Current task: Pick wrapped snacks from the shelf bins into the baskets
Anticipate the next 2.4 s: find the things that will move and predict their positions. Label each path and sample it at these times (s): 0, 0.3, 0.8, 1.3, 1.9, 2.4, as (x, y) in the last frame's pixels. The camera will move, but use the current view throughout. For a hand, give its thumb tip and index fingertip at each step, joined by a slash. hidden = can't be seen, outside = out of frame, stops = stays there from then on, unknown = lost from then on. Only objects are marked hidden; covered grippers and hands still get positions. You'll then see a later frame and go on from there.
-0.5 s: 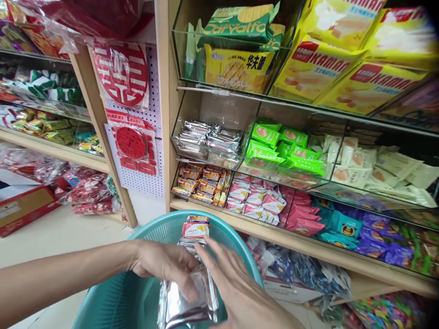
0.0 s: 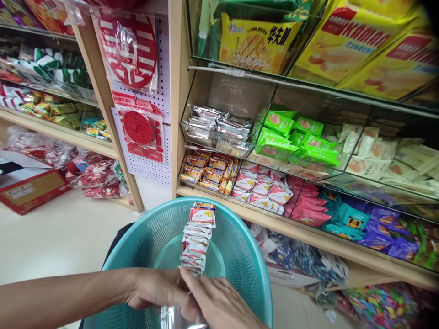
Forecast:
bunch of silver foil snack packets: (182, 317) (180, 323) (184, 282) (185, 280) (185, 276) (190, 275)
left hand: (199, 326)/(209, 310) (194, 324)/(196, 313) (189, 288)/(189, 275) (191, 286)/(184, 272) (194, 275)/(190, 274) (195, 270)/(192, 269)
right hand: outside/(181, 269) outside/(183, 299) (195, 308)/(187, 259) (204, 294)/(213, 271) (192, 297)/(193, 278) (193, 295)/(190, 276)

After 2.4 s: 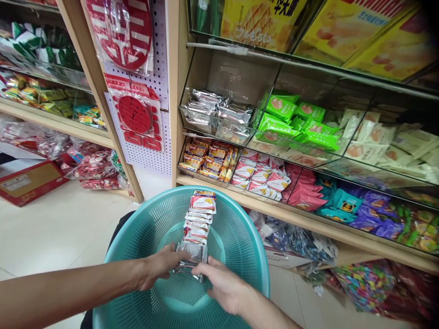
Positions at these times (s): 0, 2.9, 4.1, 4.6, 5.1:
bunch of silver foil snack packets: hidden hidden (215, 87) (214, 87) (241, 97)
left hand: (196, 252)/(193, 252) (205, 103)/(216, 100) (207, 89)/(215, 86) (205, 89)/(211, 81) (213, 109)/(235, 97)

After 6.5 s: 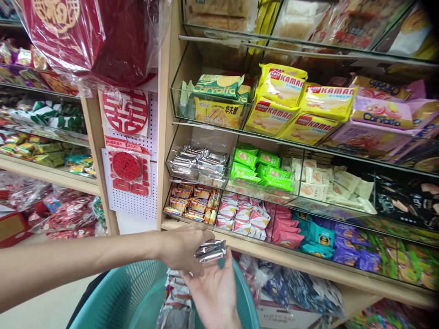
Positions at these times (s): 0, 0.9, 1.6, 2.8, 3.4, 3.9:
bunch of silver foil snack packets: (211, 251) (197, 259) (169, 265) (173, 312) (176, 313) (179, 313)
left hand: (198, 273)/(214, 248) (200, 265)/(188, 230) (171, 258)/(168, 241) (175, 302)/(175, 294) (176, 297)/(171, 293) (180, 299)/(169, 291)
right hand: (226, 244)/(210, 236) (212, 247)/(196, 242) (197, 271)/(212, 239) outside/(178, 270) outside/(215, 297) outside/(210, 289)

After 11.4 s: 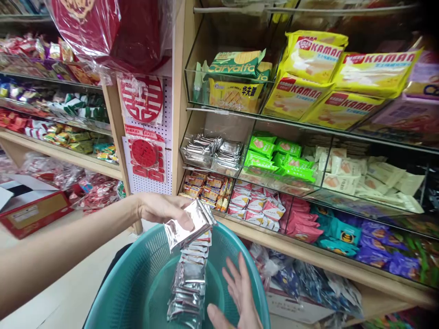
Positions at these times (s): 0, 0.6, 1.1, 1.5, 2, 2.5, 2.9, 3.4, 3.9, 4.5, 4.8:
stack of silver foil snack packets: (190, 225) outside outside outside (188, 308) (187, 298) (190, 318) outside (187, 328) (206, 289) (208, 286)
left hand: (191, 234)/(200, 231) outside outside outside (193, 326)/(205, 323) (199, 311)/(205, 304) (199, 319)/(216, 306) outside/(212, 320) outside/(203, 294) (203, 304)/(206, 292) (206, 301)/(214, 290)
right hand: (215, 301)/(241, 260) outside/(210, 278) outside/(193, 291) outside/(187, 281) outside/(206, 258) outside/(202, 261) outside/(214, 272) outside/(188, 296) outside/(193, 308) (189, 305)/(206, 278) (194, 298)/(208, 275)

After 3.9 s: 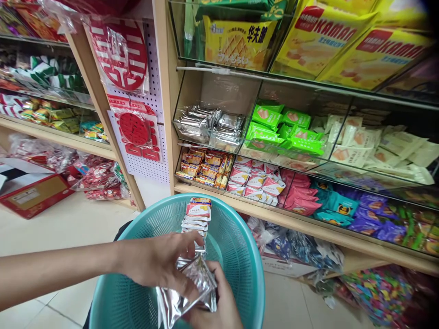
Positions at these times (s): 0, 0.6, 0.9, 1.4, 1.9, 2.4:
stack of silver foil snack packets: (187, 291) (205, 258) (206, 256) (243, 253) (246, 255) (241, 252)
silver foil snack packet: hidden hidden hidden (186, 225) (196, 237) (197, 239)
left hand: (193, 306)/(202, 262) (202, 271)/(204, 261) (204, 269)/(212, 259) (190, 234)/(200, 219) (186, 248)/(207, 236) (190, 247)/(204, 242)
right hand: (173, 326)/(193, 273) (188, 272)/(204, 248) (193, 266)/(207, 246) (237, 257)/(248, 245) (240, 257)/(252, 246) (236, 253)/(248, 243)

